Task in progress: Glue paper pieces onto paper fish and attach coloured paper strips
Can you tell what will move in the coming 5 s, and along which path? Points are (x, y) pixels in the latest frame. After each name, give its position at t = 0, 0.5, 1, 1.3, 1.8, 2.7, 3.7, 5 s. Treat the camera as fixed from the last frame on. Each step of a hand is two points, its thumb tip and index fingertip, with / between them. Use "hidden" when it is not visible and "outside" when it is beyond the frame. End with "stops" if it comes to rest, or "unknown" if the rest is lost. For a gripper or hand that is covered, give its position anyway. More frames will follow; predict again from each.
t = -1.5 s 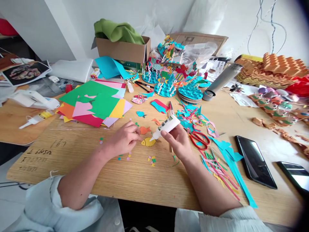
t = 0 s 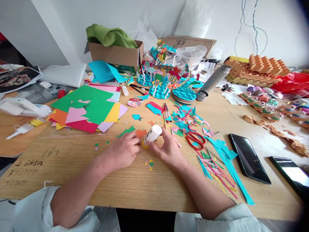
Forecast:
white glue bottle: (153, 135) (152, 136) (151, 135) (151, 135) (151, 133) (154, 135) (160, 129) (152, 134)
right hand: (148, 141)/(152, 136) (149, 143)/(152, 137) (149, 142)/(151, 137) (148, 141)/(150, 137) (148, 140)/(150, 136) (148, 141)/(154, 138) (153, 131)/(159, 130) (147, 139)/(152, 137)

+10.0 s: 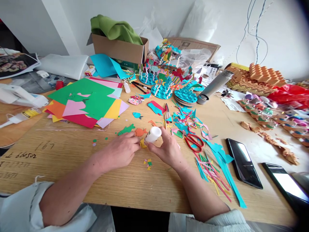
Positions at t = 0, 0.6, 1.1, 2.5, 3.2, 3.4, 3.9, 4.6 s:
white glue bottle: (153, 135) (156, 131) (158, 129) (159, 131) (160, 130) (158, 130) (157, 131) (155, 134)
right hand: (150, 140)/(155, 138) (151, 136)/(156, 134) (150, 136)/(156, 134) (154, 137)/(160, 135) (154, 136)/(161, 133) (153, 136)/(159, 134) (150, 138)/(156, 135) (149, 142)/(153, 137)

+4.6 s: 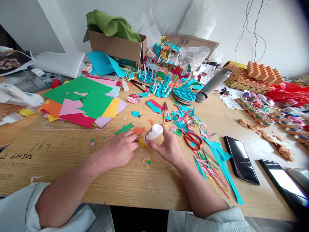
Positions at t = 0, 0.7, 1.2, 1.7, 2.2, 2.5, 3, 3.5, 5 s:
white glue bottle: (154, 133) (199, 121) (186, 123) (159, 131) (173, 127) (212, 117) (247, 145) (188, 144) (187, 142)
left hand: (131, 148)/(138, 151) (131, 147)/(139, 150) (130, 146)/(139, 149) (131, 146)/(138, 150) (131, 146)/(139, 149) (129, 145)/(140, 148) (128, 139)/(139, 143) (130, 133)/(141, 133) (140, 180)/(153, 170)
right hand: (148, 140)/(152, 135) (187, 122)/(196, 119) (179, 126)/(185, 121) (153, 138)/(159, 134) (164, 131)/(171, 126) (205, 118)/(211, 115) (249, 150)/(250, 146) (184, 145)/(192, 145) (170, 178)/(165, 165)

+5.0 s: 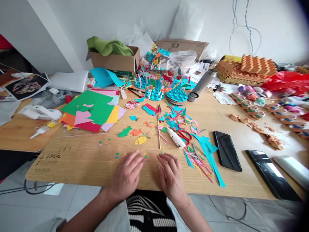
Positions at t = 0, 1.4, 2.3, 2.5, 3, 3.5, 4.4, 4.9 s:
cluster of tiny coloured paper pieces: (144, 156) (144, 156) (144, 156) (139, 156) (127, 157) (114, 158) hidden hidden
left hand: (137, 169)/(147, 161) (125, 173)/(126, 155) (126, 166)/(126, 148) (149, 177)/(150, 156) (140, 175)/(138, 154) (113, 166)/(112, 147) (136, 158)/(135, 147) (137, 155)/(137, 146)
right hand: (160, 167)/(156, 157) (160, 169)/(156, 161) (162, 168)/(159, 162) (163, 168)/(160, 163) (163, 168)/(159, 164) (162, 167)/(159, 163) (159, 147)/(152, 141) (158, 148)/(150, 143)

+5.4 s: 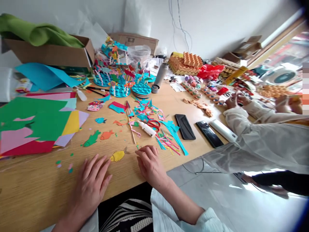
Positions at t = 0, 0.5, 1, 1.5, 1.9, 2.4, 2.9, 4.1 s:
short blue paper strip: (160, 144) (160, 144) (160, 144) (160, 144) (160, 144) (160, 144) hidden (158, 154)
left hand: (109, 174)/(112, 161) (106, 175)/(112, 160) (103, 176)/(110, 163) (103, 176)/(110, 163) (101, 176)/(109, 165) stops
right hand: (140, 157)/(134, 154) (179, 154)/(177, 152) (179, 160)/(177, 155) (174, 161)/(174, 153) (174, 163)/(173, 157) (174, 159)/(174, 152) (162, 156)/(161, 149) (163, 166)/(160, 160)

